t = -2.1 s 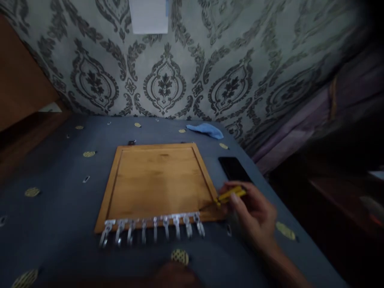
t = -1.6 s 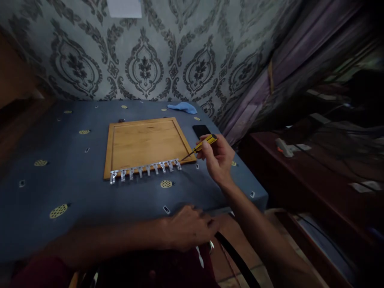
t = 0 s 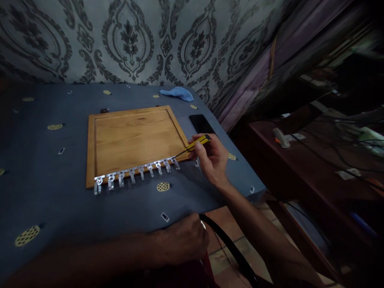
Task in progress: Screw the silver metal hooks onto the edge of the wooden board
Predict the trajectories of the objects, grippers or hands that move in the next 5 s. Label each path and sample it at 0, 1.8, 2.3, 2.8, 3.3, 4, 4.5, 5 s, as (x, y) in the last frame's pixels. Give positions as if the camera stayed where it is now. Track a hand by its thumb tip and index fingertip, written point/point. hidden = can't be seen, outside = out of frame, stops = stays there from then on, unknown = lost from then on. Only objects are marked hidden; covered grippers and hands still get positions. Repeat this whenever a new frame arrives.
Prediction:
yellow and black screwdriver: (193, 146) (186, 165) (186, 166) (202, 144) (185, 146) (187, 147) (193, 147) (190, 147)
right hand: (195, 143)/(192, 139) (178, 153)/(177, 157) (176, 153)/(179, 160) (206, 135)/(201, 140) (189, 143)/(187, 142) (189, 143)/(187, 145) (199, 141)/(196, 145) (192, 142)/(192, 145)

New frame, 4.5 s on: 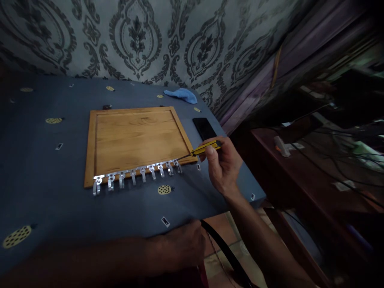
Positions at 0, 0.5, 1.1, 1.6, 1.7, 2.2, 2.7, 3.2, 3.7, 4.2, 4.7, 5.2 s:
yellow and black screwdriver: (200, 150) (196, 151) (192, 149) (194, 149) (203, 147) (200, 151) (196, 149) (192, 149) (190, 149) (190, 149) (200, 143) (199, 150)
right hand: (207, 145)/(203, 149) (200, 146)/(198, 149) (192, 145)/(189, 138) (194, 144)/(197, 141) (204, 142)/(206, 140) (201, 146)/(204, 143) (196, 144)/(199, 142) (190, 147)/(190, 140) (189, 150)/(188, 142) (184, 149)/(191, 143) (200, 140)/(204, 136) (198, 146)/(202, 141)

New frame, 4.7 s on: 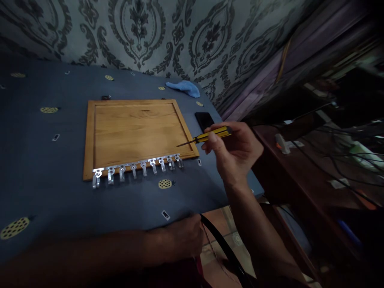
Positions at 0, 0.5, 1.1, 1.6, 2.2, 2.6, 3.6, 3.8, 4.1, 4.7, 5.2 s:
yellow and black screwdriver: (206, 137) (203, 144) (200, 144) (200, 143) (199, 143) (197, 144) stops
right hand: (205, 133)/(209, 130) (203, 141)/(206, 135) (197, 140)/(203, 138) (204, 140)/(199, 130) (197, 142)/(197, 133) (190, 144)/(197, 141) (186, 144)/(198, 144) (185, 144)/(195, 143) (191, 149)/(187, 142) (187, 142)/(191, 143) (188, 149)/(185, 146)

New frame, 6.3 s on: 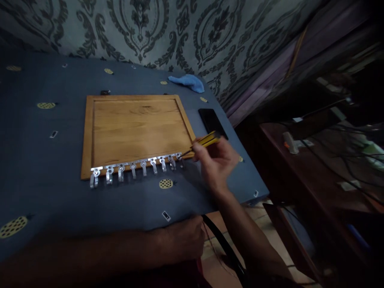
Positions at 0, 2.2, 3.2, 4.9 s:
yellow and black screwdriver: (201, 144) (221, 153) (190, 129) hidden
left hand: (197, 240)/(191, 233) (258, 165)/(272, 150) (236, 122)/(215, 139) (224, 125)/(226, 136)
right hand: (198, 140)/(199, 144) (201, 150)/(201, 157) (184, 124)/(182, 118) (189, 126)/(187, 125)

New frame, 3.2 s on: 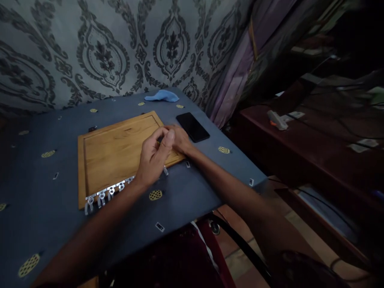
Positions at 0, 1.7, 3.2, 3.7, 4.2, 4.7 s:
yellow and black screwdriver: (162, 141) hidden hidden hidden hidden (151, 154)
left hand: (175, 131)/(170, 146) (172, 134)/(176, 142) (163, 125)/(165, 134) (165, 129)/(169, 137) (170, 135)/(175, 141) (159, 123)/(163, 127)
right hand: (163, 136)/(162, 130) (167, 137)/(166, 136) stops

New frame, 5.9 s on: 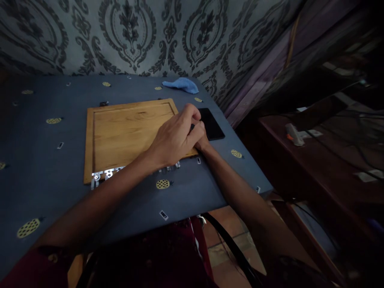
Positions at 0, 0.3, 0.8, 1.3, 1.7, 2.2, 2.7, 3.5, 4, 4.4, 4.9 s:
left hand: (200, 123)/(200, 123) (193, 126)/(192, 126) (192, 131)/(193, 126) (184, 128)/(192, 128) (188, 126)/(191, 126) (190, 126)/(190, 127) (185, 126)/(194, 121) (186, 124)/(191, 124) (185, 124)/(192, 122) (189, 126)/(191, 125) (186, 126)/(194, 118)
right hand: (180, 125)/(178, 124) (180, 126)/(178, 123) (179, 126)/(179, 125) (176, 136)/(177, 137) (176, 156)/(172, 156) (174, 156)/(171, 157) (174, 156)/(171, 158) (176, 166)/(171, 156) (174, 172)/(170, 157) stops

